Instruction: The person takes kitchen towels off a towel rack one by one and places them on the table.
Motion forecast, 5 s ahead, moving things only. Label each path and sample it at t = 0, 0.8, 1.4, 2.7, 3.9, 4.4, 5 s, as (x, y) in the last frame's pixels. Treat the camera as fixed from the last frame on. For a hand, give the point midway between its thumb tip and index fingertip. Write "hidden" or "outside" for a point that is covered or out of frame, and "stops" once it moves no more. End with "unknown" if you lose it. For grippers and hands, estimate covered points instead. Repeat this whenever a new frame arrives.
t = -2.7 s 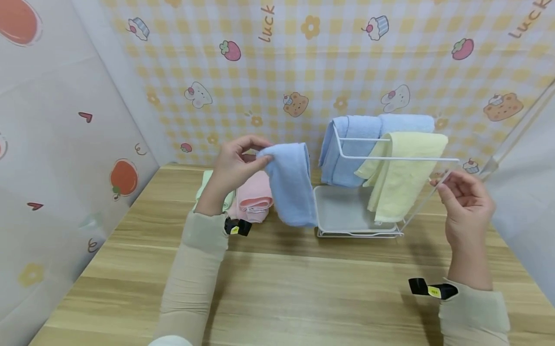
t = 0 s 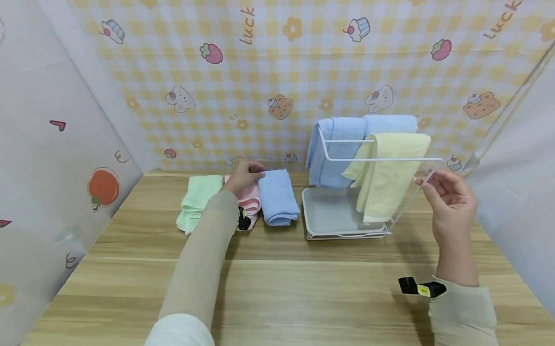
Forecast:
small blue towel: (278, 198) (261, 184) stops
left hand: (263, 171) (263, 163) (286, 140) (387, 141) (390, 150) (384, 144) (386, 141)

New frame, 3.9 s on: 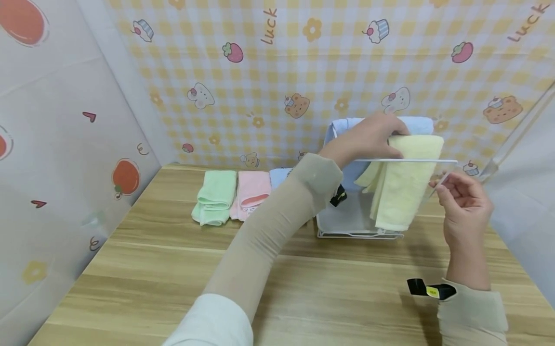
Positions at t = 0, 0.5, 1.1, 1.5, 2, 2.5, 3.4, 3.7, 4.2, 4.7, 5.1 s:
yellow towel: (404, 180) (395, 176) (394, 176) (394, 177) (397, 173) (401, 168) (399, 163) (392, 160) (386, 158) (379, 153) (374, 148)
left hand: (406, 151) (399, 145) (402, 142) (403, 141) (405, 135) (409, 129) (400, 123) (390, 122) (378, 121) (367, 117) (357, 112)

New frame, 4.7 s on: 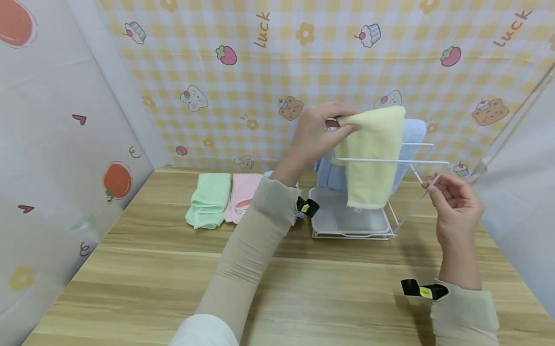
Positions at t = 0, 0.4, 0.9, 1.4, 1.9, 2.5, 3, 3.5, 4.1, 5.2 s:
yellow towel: (372, 155) (367, 150) (360, 141) (353, 133) (335, 115) (314, 110) (299, 113) (273, 151) (250, 167) (210, 200)
left hand: (360, 119) (350, 115) (337, 109) (323, 104) (291, 97) (263, 103) (247, 107) (233, 117) (215, 131) (185, 163)

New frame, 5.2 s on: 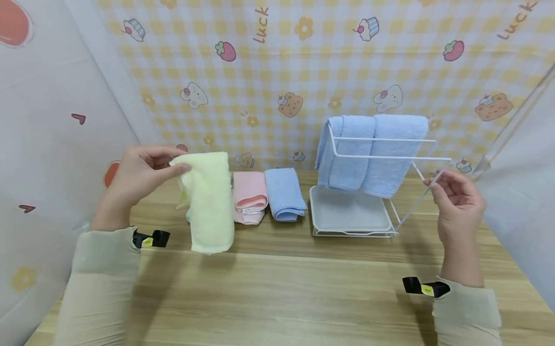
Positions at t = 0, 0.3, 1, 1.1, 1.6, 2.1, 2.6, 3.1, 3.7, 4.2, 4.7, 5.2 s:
yellow towel: (209, 199) (205, 215) (200, 248) (201, 246) stops
left hand: (184, 162) (181, 176) (186, 207) (187, 207) (192, 204) (193, 210) (192, 208) (187, 206) (187, 190) (201, 180) (227, 161) (267, 140)
right hand: (436, 178) (435, 177) (436, 176) (436, 176) (436, 177) (435, 177) (435, 177) (436, 177) (435, 178) (435, 178) (431, 184) (428, 186)

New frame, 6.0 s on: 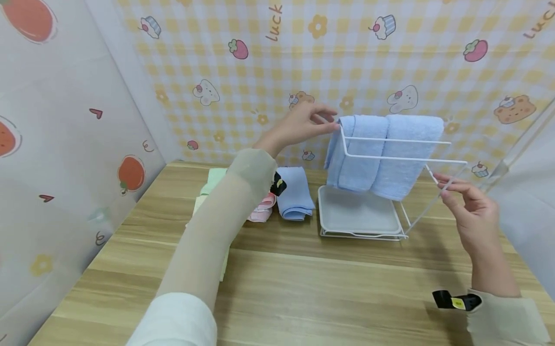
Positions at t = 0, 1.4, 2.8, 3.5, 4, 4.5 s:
light blue folded towel: (357, 153) (356, 154) (360, 145) (359, 131) (355, 120) (350, 111)
left hand: (337, 119) (360, 123) (361, 112) (352, 95) (339, 86) (324, 79)

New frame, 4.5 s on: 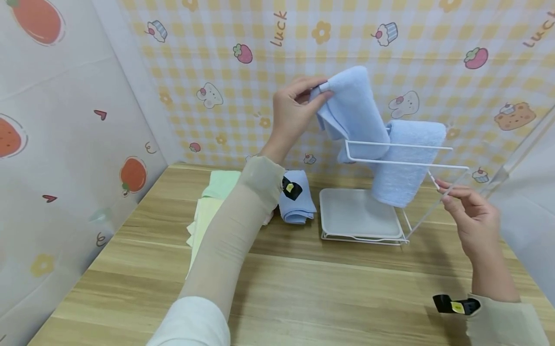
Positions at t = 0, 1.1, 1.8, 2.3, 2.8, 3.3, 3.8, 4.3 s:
light blue folded towel: (353, 115) (330, 102) (308, 107) (298, 129) (281, 162) (267, 197) (261, 226) (257, 257)
left hand: (328, 84) (290, 84) (268, 91) (258, 106) (252, 132) (249, 162) (251, 189) (251, 216)

